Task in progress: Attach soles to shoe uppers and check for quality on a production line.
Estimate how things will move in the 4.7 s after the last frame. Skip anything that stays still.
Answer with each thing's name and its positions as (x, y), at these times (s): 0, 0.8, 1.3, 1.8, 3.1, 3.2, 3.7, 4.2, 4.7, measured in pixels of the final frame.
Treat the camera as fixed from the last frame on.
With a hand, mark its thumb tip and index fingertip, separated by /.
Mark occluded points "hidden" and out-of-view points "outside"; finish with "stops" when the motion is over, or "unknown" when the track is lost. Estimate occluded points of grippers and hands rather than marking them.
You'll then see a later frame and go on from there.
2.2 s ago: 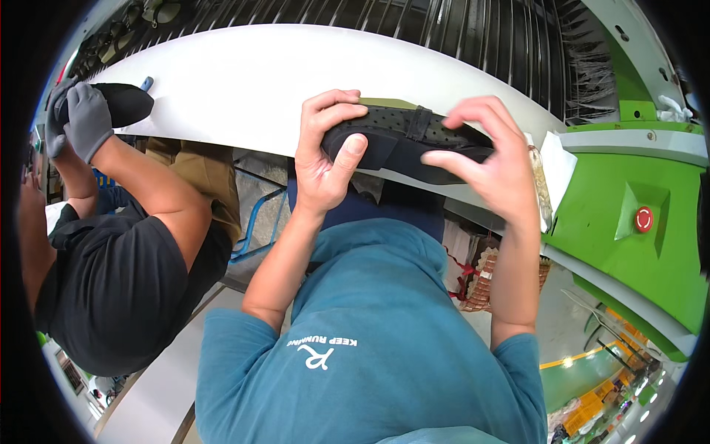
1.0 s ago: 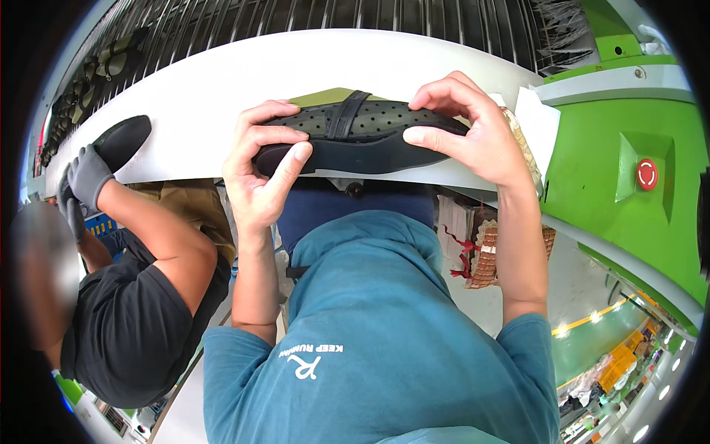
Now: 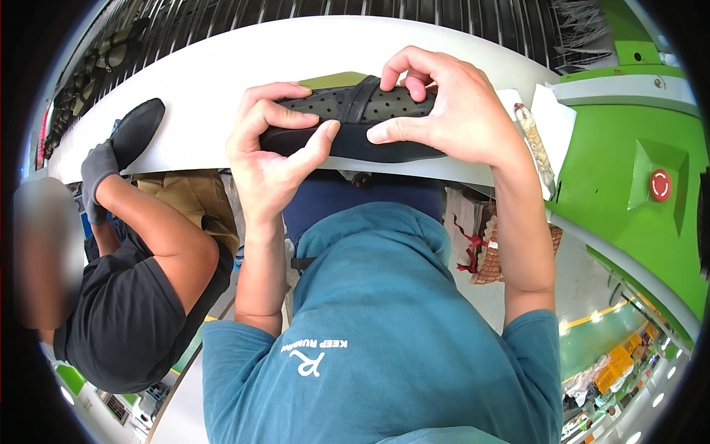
black perforated shoe with buckle on green last: (349, 118) (394, 89) (401, 91) (407, 86) (408, 65) hidden hidden hidden hidden
left hand: (332, 130)/(310, 122) (368, 143)/(354, 91) (368, 135)/(354, 98) (374, 135)/(359, 98) (262, 112)/(326, 103) (267, 111)/(328, 101) (303, 97)/(340, 102) (299, 120)/(306, 117) (87, 338)/(58, 284)
right hand: (386, 138)/(399, 88) (410, 97)/outside (424, 92)/(447, 26) (454, 80)/(453, 45) (498, 70)/(535, 5) unknown

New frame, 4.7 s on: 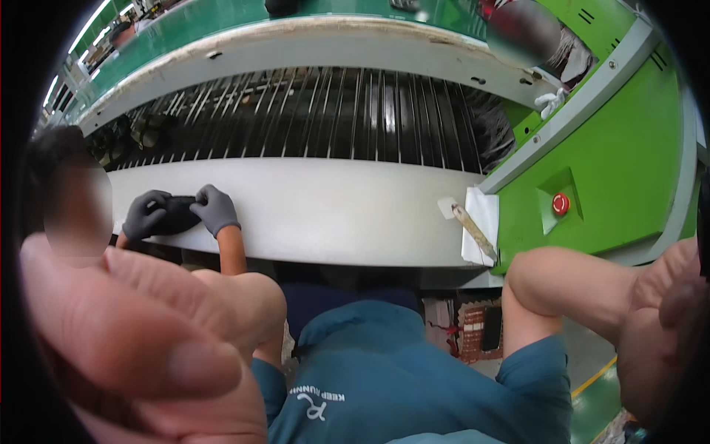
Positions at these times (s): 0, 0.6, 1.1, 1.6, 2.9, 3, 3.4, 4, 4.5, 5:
black rubber sole: (405, 4) (405, 4) (405, 4) (405, 4) (405, 4) (405, 4) (405, 4) outside outside outside
left hand: (153, 302)/(138, 259) (163, 189)/(169, 180) (145, 234)/(145, 222) (119, 225)/(128, 206) (125, 280)/(119, 269) (131, 265)/(124, 255) (174, 187)/(171, 174) (387, 161)/(394, 170) (449, 159)/(454, 139) (464, 152)/(471, 134)

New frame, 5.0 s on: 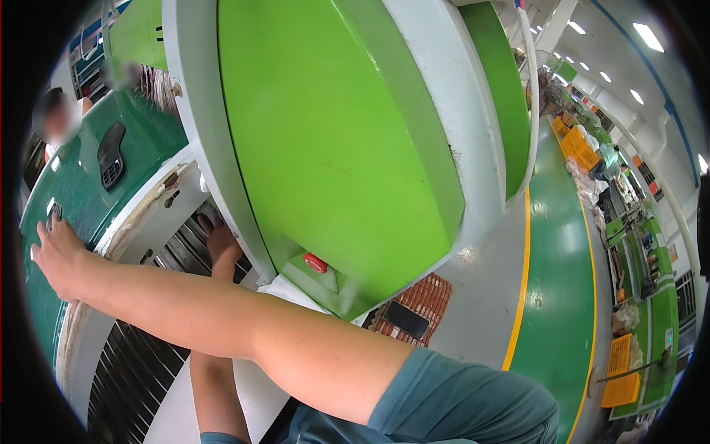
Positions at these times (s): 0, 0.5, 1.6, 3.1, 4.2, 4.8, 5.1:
black perforated shoe upper on last: (207, 220) (179, 339) (195, 423) (195, 440) stops
black rubber sole: (53, 218) hidden (149, 286) (229, 408) stops
left hand: (238, 227)/(229, 206) (177, 320)/(172, 311) (168, 408)/(144, 388) outside/(157, 394) outside/(155, 396) outside/(157, 395) outside/(157, 400)
right hand: (68, 280)/(50, 246) (51, 245)/(43, 218) (153, 333)/(146, 323) (247, 433)/(239, 428) (238, 432)/(231, 427) stops

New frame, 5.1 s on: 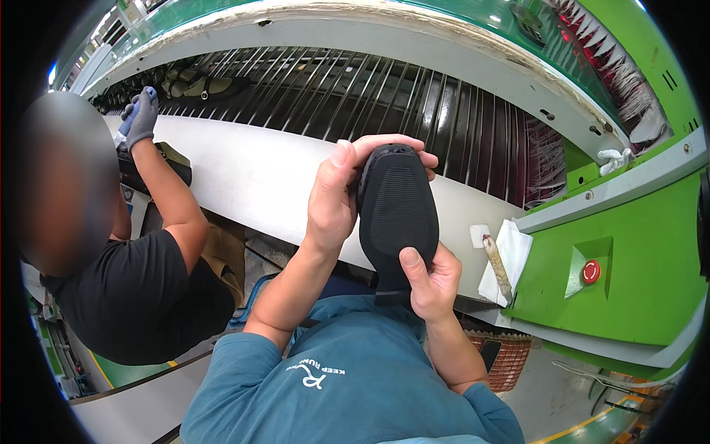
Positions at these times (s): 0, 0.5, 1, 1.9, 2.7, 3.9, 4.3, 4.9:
black perforated shoe upper on last: (390, 204) (391, 206) (392, 208) (404, 234) (397, 227) (391, 206) (394, 202) (395, 216)
black rubber sole: (398, 223) (399, 224) (399, 226) (407, 253) (402, 244) (414, 199) (420, 194) (415, 205)
left hand: (331, 138)/(417, 144) (395, 171)/(416, 143) (396, 173)/(415, 148) (406, 208)/(435, 179) (414, 202)/(429, 180) (372, 118)/(430, 132) (370, 118)/(423, 136) (391, 169)/(409, 152)
right hand: (403, 253)/(394, 238) (403, 252)/(393, 238) (402, 253)/(392, 239) (431, 208)/(440, 228) (424, 209)/(436, 220) (416, 168)/(433, 157) (414, 153)/(435, 145) (404, 181)/(432, 165)

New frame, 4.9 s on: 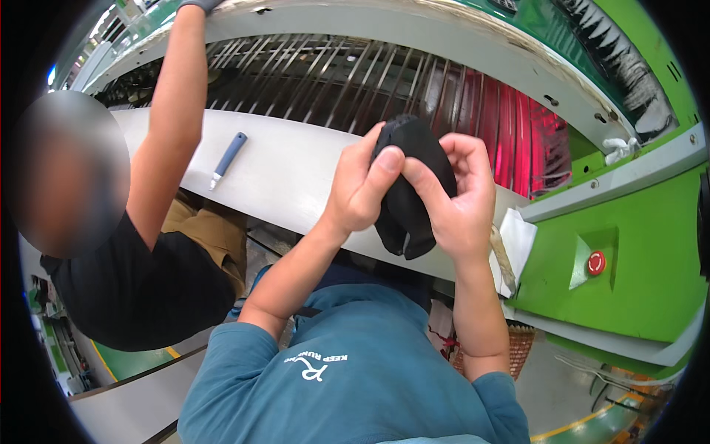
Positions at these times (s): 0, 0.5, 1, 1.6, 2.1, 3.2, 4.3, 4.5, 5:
black perforated shoe upper on last: (397, 200) (348, 203) (342, 207) (334, 215) (335, 223) (430, 259) (370, 252) (363, 262) (356, 210)
black rubber sole: (417, 189) (354, 227) (348, 232) (344, 239) (348, 252) (435, 287) (374, 267) (366, 276) (349, 232)
left hand: (393, 151)/(412, 136) (309, 188)/(350, 169) (323, 200)/(345, 176) (338, 225)/(340, 188) (340, 228)/(345, 199) (447, 309)/(463, 245) (382, 286)/(384, 223) (372, 290)/(376, 228) (247, 208)/(282, 193)
right hand: (406, 164)/(435, 149) (386, 222)/(401, 216) (369, 225)/(382, 221) (363, 232)/(381, 227) (367, 234)/(388, 238) (445, 301)/(449, 227) (373, 275)/(403, 249) (365, 281)/(393, 252) (402, 264)/(412, 235)

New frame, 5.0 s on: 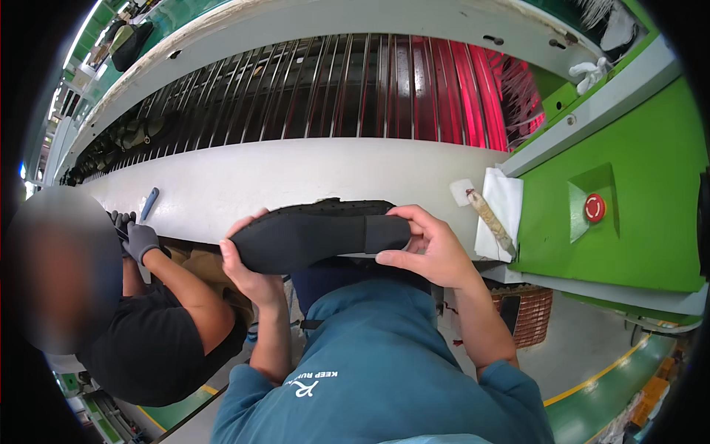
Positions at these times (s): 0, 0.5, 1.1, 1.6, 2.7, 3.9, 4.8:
black perforated shoe upper on last: (322, 215) (358, 202) (352, 192) (360, 198) (362, 274) (350, 271) (324, 202)
black rubber sole: (322, 240) (403, 234) (427, 233) (434, 254) (379, 303) (362, 317) (349, 218)
left hand: (220, 244)/(249, 218) (352, 190)/(320, 160) (392, 199)/(318, 125) (399, 214)/(333, 128) (332, 208)/(399, 187) (366, 294)/(367, 220) (308, 193)/(290, 152)
right hand: (382, 258)/(386, 226) (366, 203)/(395, 144) (398, 232)/(431, 189) (401, 229)/(418, 240) (407, 269)/(418, 251) (373, 289)/(396, 281) (318, 191)/(333, 170)

